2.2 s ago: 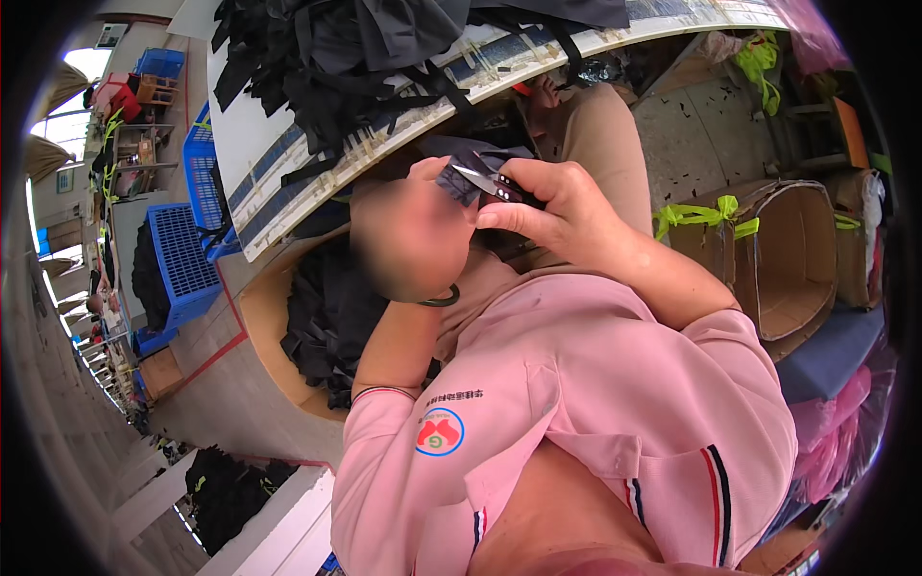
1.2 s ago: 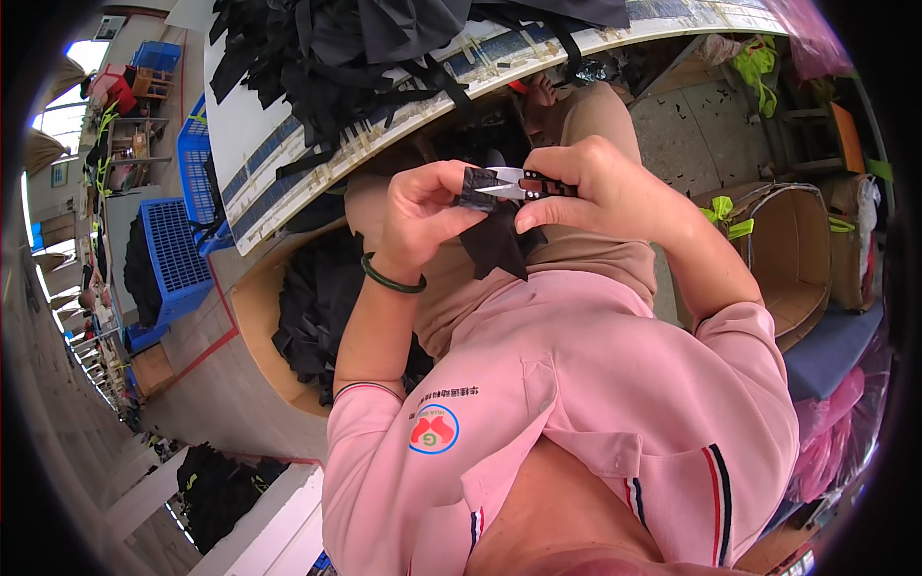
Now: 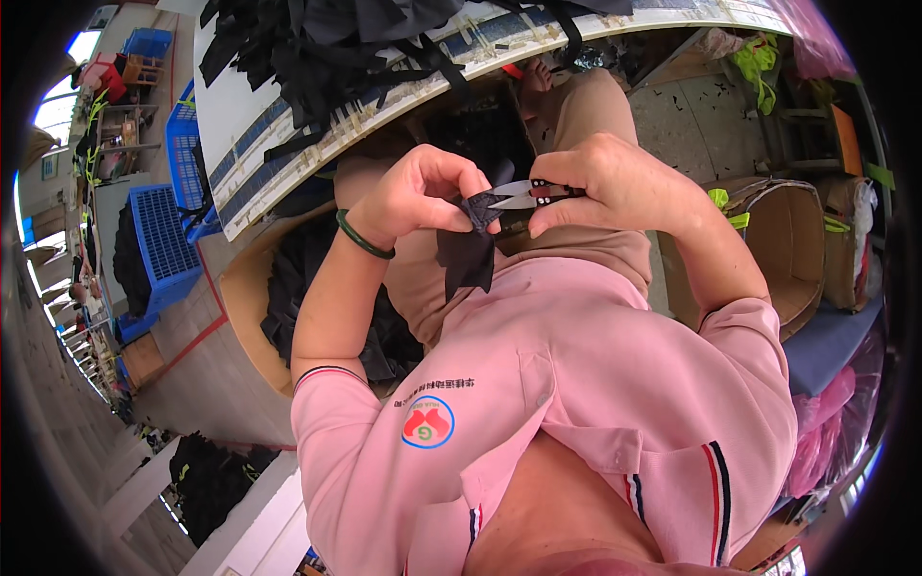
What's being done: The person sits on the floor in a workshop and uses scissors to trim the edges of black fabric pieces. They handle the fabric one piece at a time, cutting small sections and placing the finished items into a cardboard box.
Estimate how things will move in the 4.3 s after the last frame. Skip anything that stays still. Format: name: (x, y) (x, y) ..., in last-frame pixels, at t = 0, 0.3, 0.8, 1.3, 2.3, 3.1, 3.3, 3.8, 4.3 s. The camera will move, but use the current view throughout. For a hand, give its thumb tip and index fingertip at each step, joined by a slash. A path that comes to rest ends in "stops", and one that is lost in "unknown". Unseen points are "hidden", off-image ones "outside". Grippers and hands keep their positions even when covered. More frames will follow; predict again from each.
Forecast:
thread snips with dark handles: (536, 193) (526, 204) (523, 210) (532, 167) (526, 166) (554, 127) (550, 111) outside (489, 110)
black fabric piece with strap: (470, 245) (468, 254) (465, 257) (483, 195) (491, 200) (496, 200) (465, 199) hidden hidden
left hand: (465, 227)/(478, 215) (469, 236)/(483, 226) (474, 240)/(491, 233) (472, 169)/(478, 149) (483, 176)/(486, 152) (486, 174)/(490, 154) (449, 198)/(456, 185) (376, 307)/(367, 301) (386, 19)/(403, 33)
right hand: (542, 236)/(551, 192) (533, 243)/(557, 202) (533, 245)/(545, 207) (517, 199)/(552, 174) (512, 203)/(547, 174) (531, 152)/(573, 149) (529, 136)/(545, 116) (438, 4)/(464, 1) (459, 123)/(472, 131)

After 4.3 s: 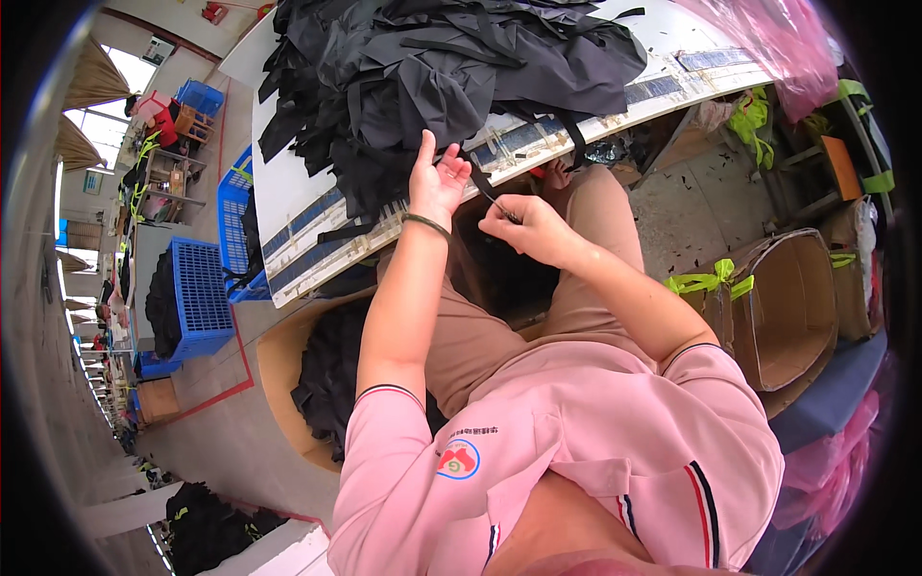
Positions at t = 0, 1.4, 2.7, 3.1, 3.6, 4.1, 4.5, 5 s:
thread snips with dark handles: (509, 215) (565, 188) (537, 222) (544, 244) (551, 206) (532, 203) (534, 215) (522, 215)
black fabric piece with strap: (439, 98) (493, 227) (508, 257) (501, 289) (515, 266) (515, 259) (514, 266) (509, 275)
left hand: (426, 130)/(440, 142) (432, 249)/(447, 217) (492, 272)/(483, 257) (483, 249)/(494, 233) (490, 247)/(486, 226) (504, 257)/(498, 248) (500, 259)/(492, 251) (492, 273)/(486, 259)
right hand: (485, 225)/(496, 232) (528, 219)/(542, 216) (529, 245)/(531, 224) (516, 284)/(520, 274) (515, 232)/(526, 224) (504, 233)/(511, 228) (511, 236)/(511, 244) (509, 250)/(508, 246)

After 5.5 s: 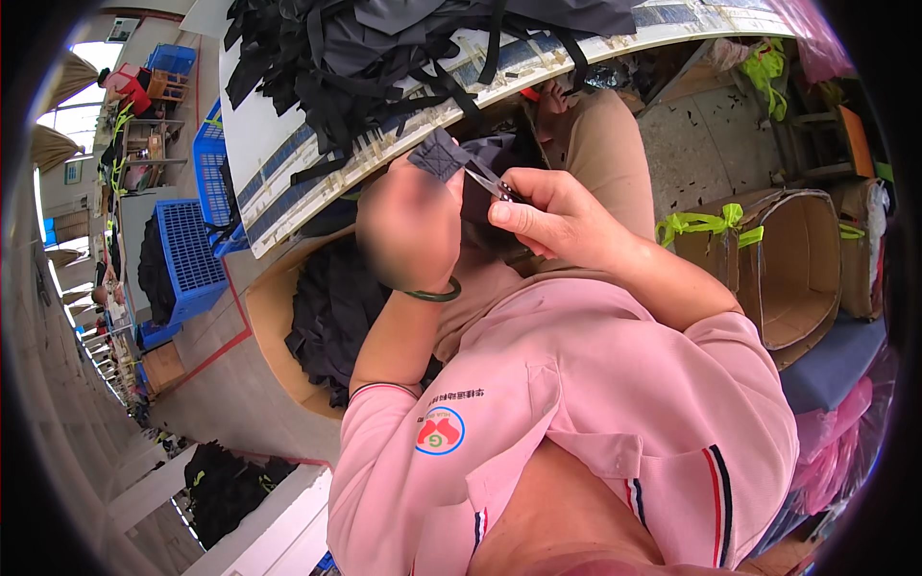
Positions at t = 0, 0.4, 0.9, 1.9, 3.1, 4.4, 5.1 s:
thread snips with dark handles: (503, 190) (496, 182) (501, 183) (530, 193) (537, 235) (522, 201) (526, 201)
black fabric piece with strap: (464, 157) (468, 160) (475, 167) (495, 232) (485, 278) (489, 224) (497, 229)
left hand: (458, 174)/(443, 167) (472, 186)/(455, 180) (483, 193)/(466, 184) (486, 223)/(486, 208) (481, 263)/(491, 255) (481, 204)/(486, 182) (496, 211)/(495, 199)
right hand: (490, 212)/(507, 228) (478, 210)/(506, 200) (485, 206)/(505, 199) (526, 230)/(547, 198) (543, 274)/(554, 233) (511, 234)/(543, 203) (515, 232)/(546, 201)

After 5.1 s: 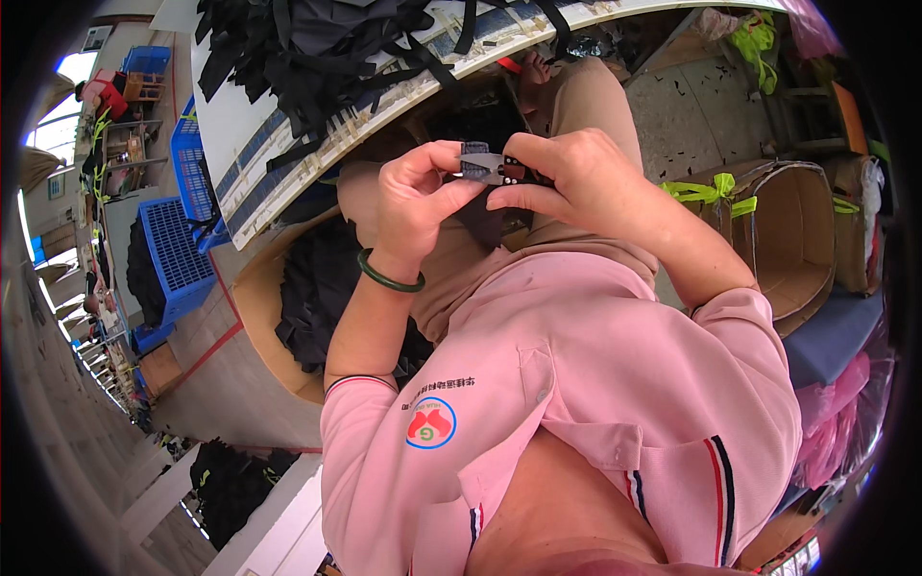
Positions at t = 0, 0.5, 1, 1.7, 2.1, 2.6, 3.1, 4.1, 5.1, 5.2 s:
thread snips with dark handles: (509, 170) (530, 133) outside (506, 162) (570, 258) (528, 96) (502, 115) (539, 59) (536, 101) (538, 103)
black fabric piece with strap: (478, 202) (450, 197) hidden hidden hidden hidden hidden hidden hidden hidden
black fabric piece with strap: hidden hidden outside (458, 61) (456, 155) (419, 216) (433, 192) (422, 129) (447, 136) (457, 147)
left hand: (477, 183)/(475, 170) (425, 193)/(424, 184) (381, 323)/(373, 318) (381, 91)/(435, 75) (376, 151)/(379, 135) (288, 156)/(383, 109) (442, 161)/(433, 109) (396, 161)/(389, 119) (439, 158)/(398, 109) (473, 166)/(440, 125)
right hand: (499, 204)/(531, 170) (518, 158)/(548, 141) outside/(427, 5) (473, 181)/(486, 181) (564, 279)/(553, 266) (467, 146)/(474, 132) (465, 146)/(471, 139) (489, 84)/(500, 85) (487, 108)/(491, 119) (486, 113)/(488, 124)

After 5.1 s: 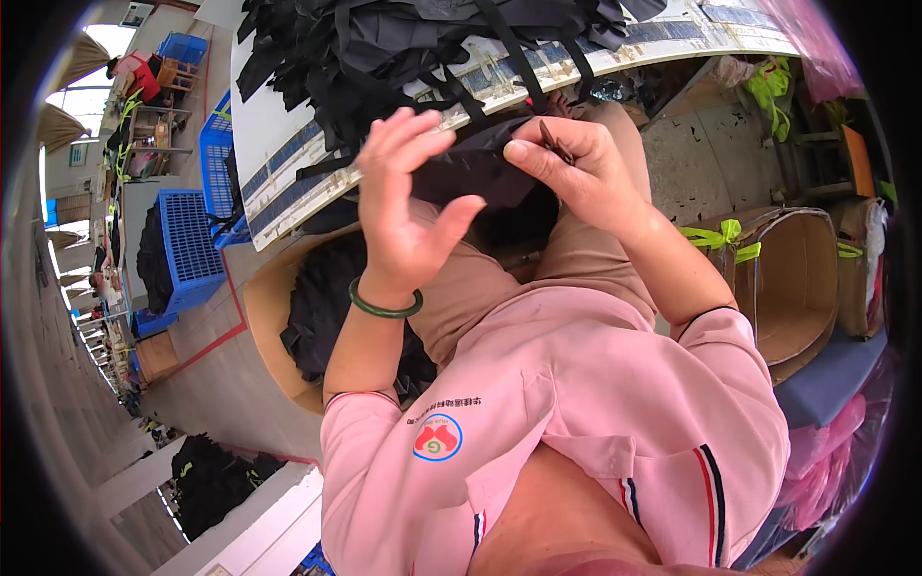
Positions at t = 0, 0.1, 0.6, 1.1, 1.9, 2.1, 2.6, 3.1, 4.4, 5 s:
thread snips with dark handles: (556, 145) (557, 147) (548, 172) (552, 160) (534, 143) (528, 133) (520, 148) (522, 147) (490, 183) (498, 181)
black fabric piece with strap: (475, 170) (483, 180) (480, 230) (477, 226) (501, 189) (500, 190) (509, 209) (459, 163) (469, 152) (468, 152)
left hand: (467, 189)/(435, 141) (496, 199)/(470, 159) (488, 208)/(472, 186) (449, 197)/(461, 187) (489, 200)/(480, 182) (481, 196)/(473, 183) (489, 204)/(480, 193) (456, 180)/(443, 174) (457, 170)/(445, 164) (458, 169)/(445, 164)
right hand: (513, 148)/(515, 158) (512, 152)/(513, 162) (516, 177)/(510, 144) (512, 208)/(516, 201) (498, 176)/(500, 162) (494, 165)/(496, 159) (502, 178)/(492, 179) (508, 175)/(518, 166) (478, 202)/(491, 224) (476, 205)/(504, 213)

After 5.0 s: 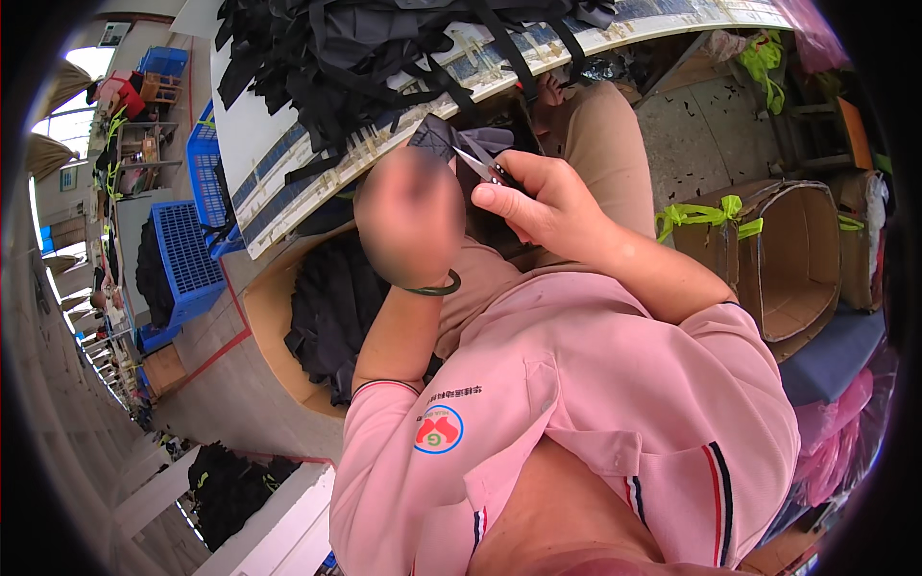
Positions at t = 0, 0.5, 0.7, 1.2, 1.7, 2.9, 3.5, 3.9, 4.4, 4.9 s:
thread snips with dark handles: (493, 173) (492, 167) (494, 168) (505, 168) (525, 170) (538, 194) (528, 223) (525, 231) (539, 177) (531, 178)
black fabric piece with strap: (458, 144) (461, 153) (462, 156) (474, 166) (488, 201) (493, 238) (488, 270) (486, 277) (493, 215) (491, 205)
left hand: (449, 163)/(435, 159) (471, 171)/(453, 166) (473, 174)/(453, 168) (480, 184)/(464, 175) (471, 202)/(465, 184) (472, 231)/(477, 216) (475, 254)/(490, 243) (483, 263)/(498, 252) (482, 195)/(487, 179) (481, 184)/(480, 168)
right hand: (471, 200)/(501, 205) (472, 196)/(506, 186) (476, 194)/(509, 189) (482, 191)/(517, 194) (513, 194)/(546, 201) (535, 233)/(557, 206) (533, 260)/(565, 220) (532, 270)/(562, 227) (526, 215)/(560, 186) (516, 213)/(554, 192)

